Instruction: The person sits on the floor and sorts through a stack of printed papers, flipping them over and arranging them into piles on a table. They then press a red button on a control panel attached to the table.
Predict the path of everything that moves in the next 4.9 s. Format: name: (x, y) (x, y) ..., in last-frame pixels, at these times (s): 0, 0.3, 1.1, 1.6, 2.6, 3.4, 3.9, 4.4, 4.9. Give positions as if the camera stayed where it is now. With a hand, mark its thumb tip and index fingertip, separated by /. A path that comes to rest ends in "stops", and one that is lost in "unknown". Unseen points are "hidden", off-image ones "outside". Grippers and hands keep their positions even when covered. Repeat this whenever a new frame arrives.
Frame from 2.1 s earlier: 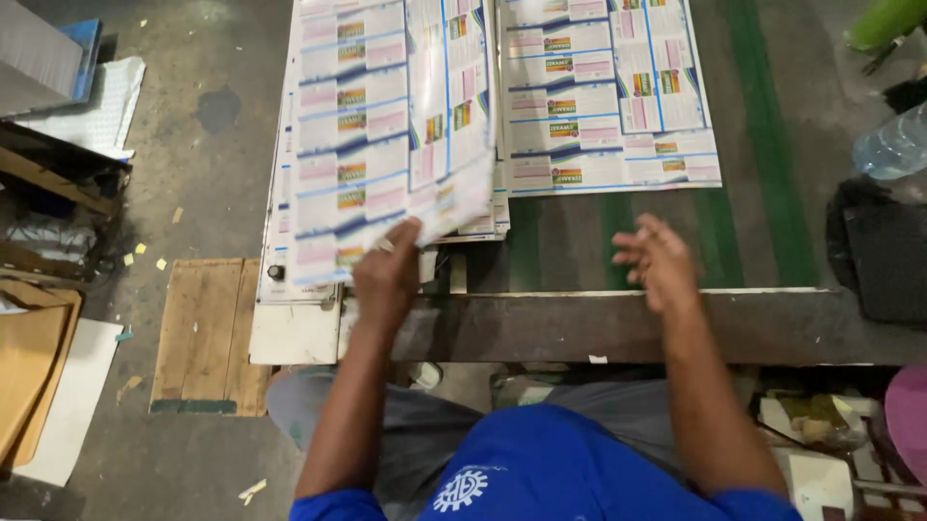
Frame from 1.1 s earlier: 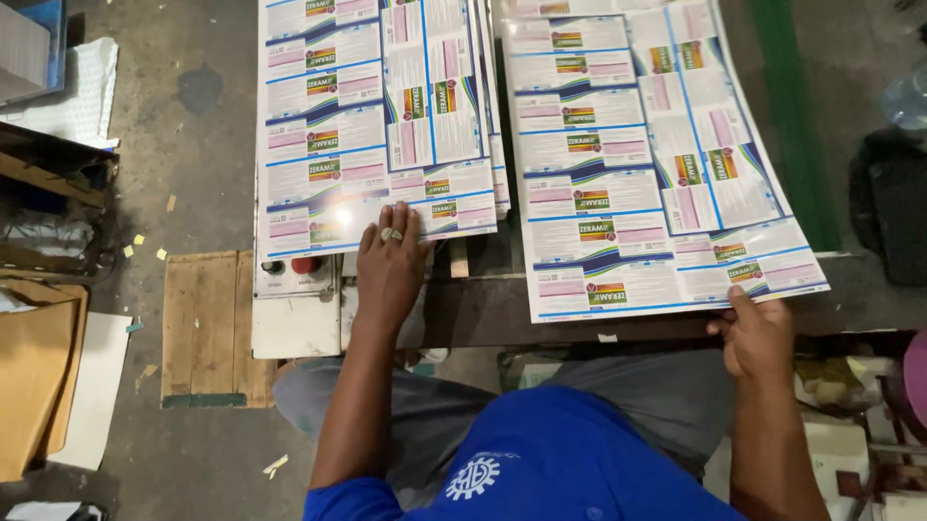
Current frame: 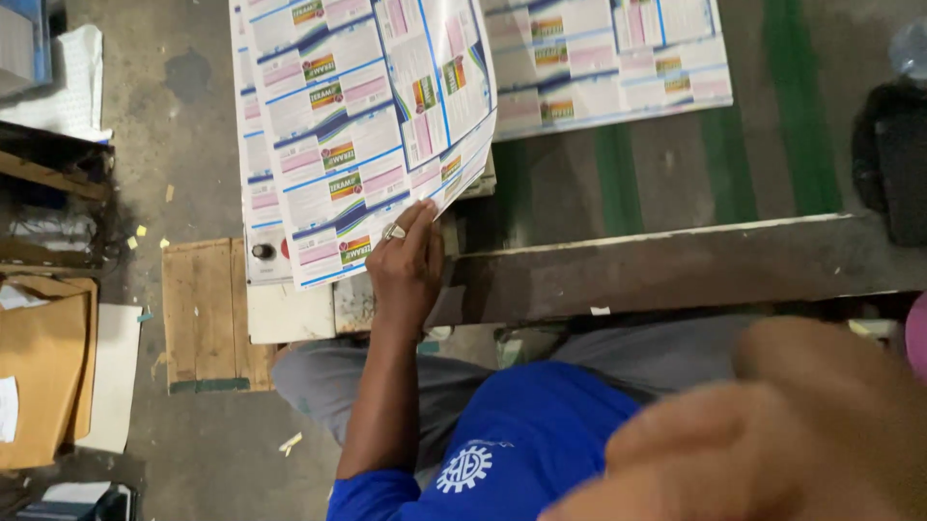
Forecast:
printed label sheet: (369, 123) (372, 125) (609, 98) (632, 65) outside hidden hidden hidden hidden
printed label sheet: hidden hidden (356, 86) (360, 89) (485, 115) (650, 93) (619, 1) (619, 1) hidden
printed label sheet: hidden hidden hidden hidden (299, 94) (357, 89) (361, 85) (464, 131) (646, 120)
left hand: (434, 224)/(433, 205) (444, 226)/(443, 204) (476, 230)/(466, 188) (426, 215)/(417, 199) (519, 245)/(515, 211) (403, 205)/(404, 193) (410, 215)/(408, 198) (566, 269)/(568, 238) (446, 220)/(394, 169)

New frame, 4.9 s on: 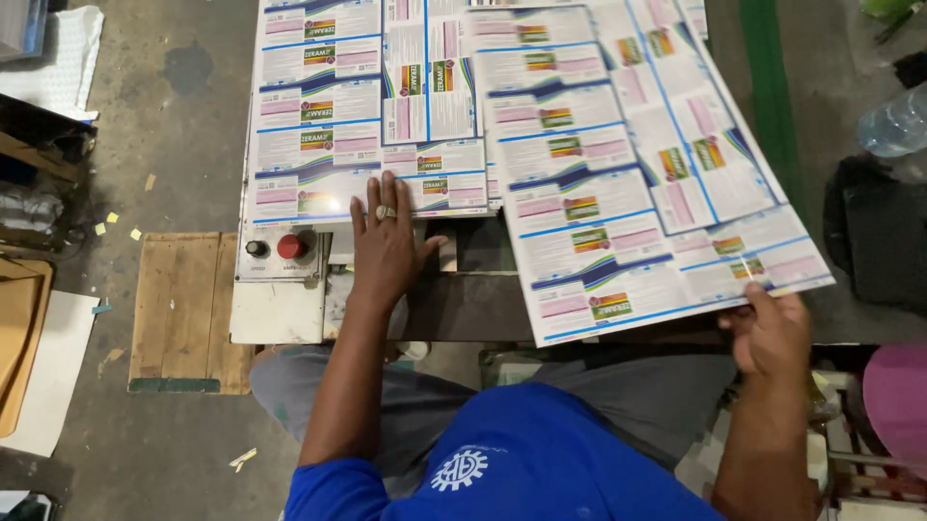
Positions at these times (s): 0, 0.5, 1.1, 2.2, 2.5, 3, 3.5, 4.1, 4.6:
printed label sheet: (637, 159) (660, 142) (610, 69) outside hidden hidden hidden hidden hidden
printed label sheet: (369, 90) (381, 113) (373, 95) (559, 134) (633, 136) (609, 66) (608, 28) hidden hidden
printed label sheet: hidden hidden hidden (330, 90) (364, 90) (371, 96) (415, 124) (608, 126) (623, 125)
printed label sheet: hidden hidden hidden hidden hidden hidden (272, 132) (272, 132) (372, 105)
left hand: (441, 235)/(396, 181) (407, 218)/(409, 205) (407, 228)/(407, 213) (462, 224)/(453, 196) (427, 228)/(402, 192) (403, 219)/(405, 210) (493, 249)/(492, 232) (447, 222)/(417, 177) (417, 222)/(415, 217)
right hand: (750, 285)/(750, 270) (745, 269)/(745, 258) (680, 171)/(678, 162) (689, 241)/(691, 239) (739, 263)/(740, 259) (683, 168)/(679, 160) (593, 233)/(586, 214) (708, 250)/(710, 239) (703, 241)/(701, 235)

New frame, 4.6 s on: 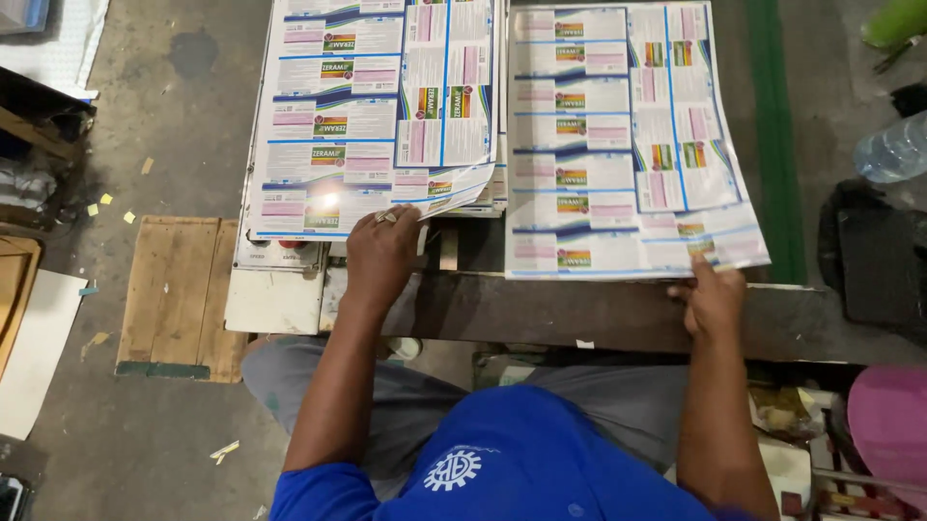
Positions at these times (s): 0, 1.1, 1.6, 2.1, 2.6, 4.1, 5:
printed label sheet: (626, 137) (663, 48) hidden hidden hidden hidden hidden
printed label sheet: (380, 104) (508, 143) (646, 165) (617, 117) (622, 78) hidden hidden
printed label sheet: hidden (316, 106) (375, 90) (374, 98) (405, 124) (626, 169) (612, 19)
printed label sheet: hidden hidden hidden hidden (268, 109) (376, 97) (367, 75)
left hand: (417, 222)/(415, 218) (527, 271)/(520, 238) (436, 229)/(409, 185) (411, 215)/(412, 203) (474, 241)/(471, 229) (428, 209)/(430, 207) (423, 212)/(424, 210)
right hand: (697, 255)/(696, 249) (636, 247)/(631, 236) (742, 293)/(740, 283) (687, 233)/(683, 226) (632, 257)/(631, 238) (699, 304)/(692, 295) (669, 93)/(665, 90)

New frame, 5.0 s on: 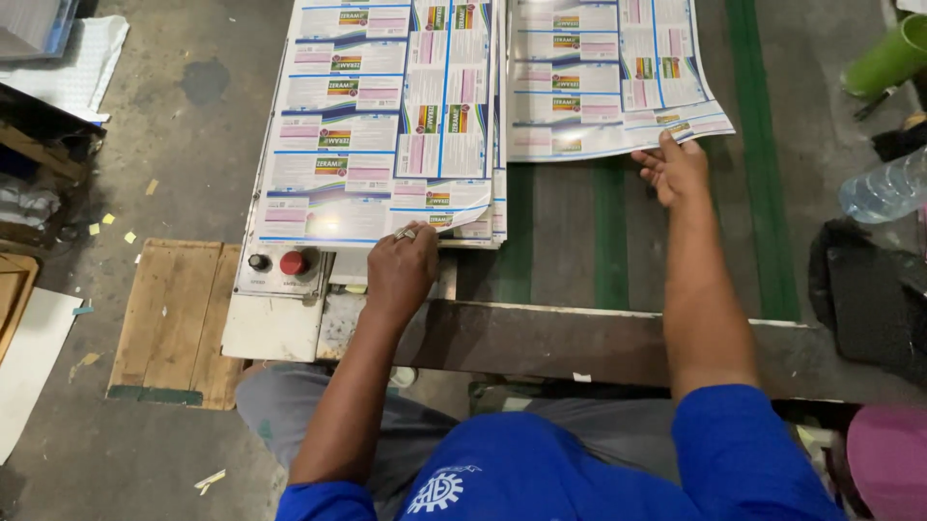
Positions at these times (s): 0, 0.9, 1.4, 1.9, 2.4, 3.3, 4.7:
printed label sheet: (611, 65) (655, 37) hidden hidden hidden hidden hidden
printed label sheet: (384, 109) (549, 178) (631, 159) (612, 67) (624, 44) hidden hidden
printed label sheet: hidden (354, 116) (391, 112) (385, 112) (455, 158) (627, 155) (634, 34)
printed label sheet: hidden hidden hidden hidden (303, 118) (387, 112) (474, 180)
left hand: (428, 237)/(429, 235) (478, 255)/(474, 229) (437, 243)/(419, 215) (415, 244)/(420, 234) (523, 302)/(533, 269) (439, 247)/(423, 211) (553, 323)/(555, 292)
right hand: (663, 134)/(659, 131) (676, 297)/(673, 288) (725, 281)/(720, 275) (686, 159)/(676, 154) (573, 282)/(562, 266) (704, 272)/(698, 268) (590, 281)/(585, 266)

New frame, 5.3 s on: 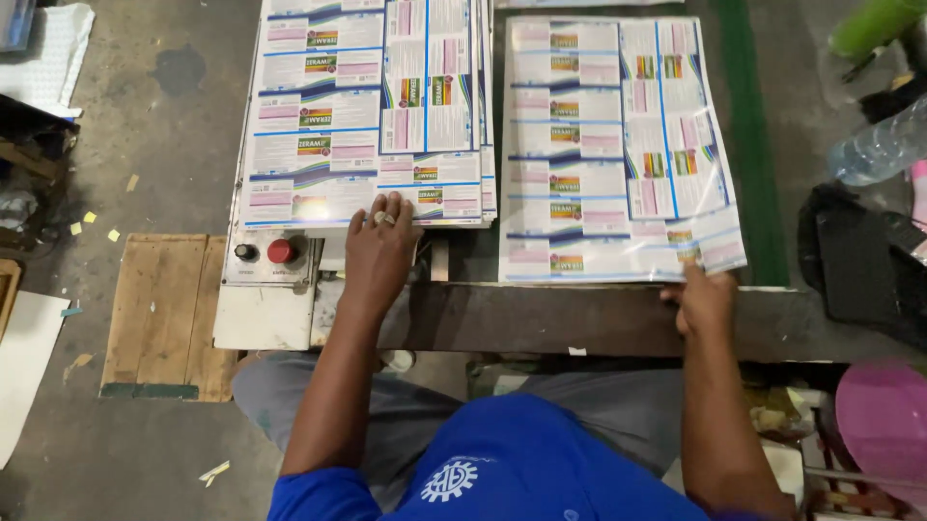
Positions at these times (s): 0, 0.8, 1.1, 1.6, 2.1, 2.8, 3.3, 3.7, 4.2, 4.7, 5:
printed label sheet: (616, 145) (602, 34) (602, 34) hidden hidden hidden hidden hidden hidden hidden hidden
printed label sheet: (369, 98) (372, 89) (438, 144) (605, 138) (610, 114) (615, 40) (615, 40) hidden hidden hidden hidden
printed label sheet: hidden hidden (281, 109) (281, 109) (374, 111) (418, 132) (520, 165) (629, 169) (611, 98) outside outside
printed label sheet: hidden hidden hidden hidden hidden (278, 129) (278, 129) (364, 117) (370, 126) (385, 128) (455, 168)
left hand: (418, 234)/(403, 201) (408, 220)/(415, 200) (515, 286)/(526, 256) (451, 244)/(417, 190) (413, 234)/(421, 213) (491, 267)/(500, 236) (464, 248)/(454, 218) (422, 243)/(416, 205) (414, 242)/(417, 222) (439, 246)/(447, 224) (548, 298)/(544, 265)
right hand: (689, 260)/(687, 251) (651, 173)/(653, 160) (550, 268)/(538, 253) (695, 278)/(695, 269) (682, 227)/(683, 214) (574, 269)/(568, 248) (663, 256)/(661, 247) (742, 293)/(743, 287) (691, 208)/(685, 199) (636, 248)/(636, 229) (573, 274)/(559, 266)

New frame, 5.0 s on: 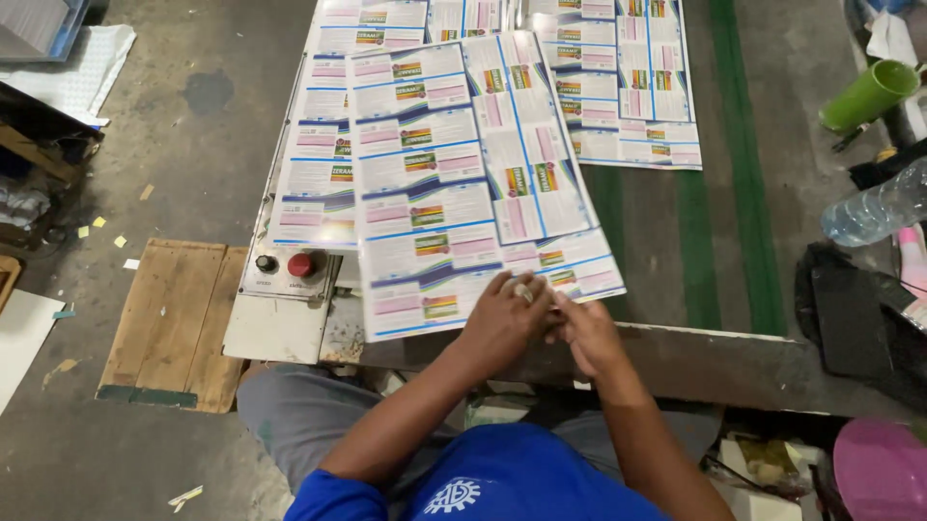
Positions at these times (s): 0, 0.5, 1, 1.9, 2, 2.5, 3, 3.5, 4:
printed label sheet: (475, 181) (566, 210) (579, 203) (441, 175) (416, 171) (365, 160) (354, 139) stops
left hand: (541, 316)/(539, 285) (167, 231)/(208, 245) (184, 208)/(216, 226) (243, 245)/(261, 244) (243, 245)/(261, 244) (245, 242)/(268, 246) (212, 257)/(267, 235) (240, 245)/(261, 232) (235, 245)/(259, 237)
right hand: (563, 299)/(550, 291) (678, 311)/(672, 300) (690, 322)/(692, 304) (559, 296)/(549, 287) (529, 289)/(519, 284) (482, 273)/(476, 282) (463, 238)/(451, 245) (445, 281)/(439, 292) (446, 300)/(444, 299)

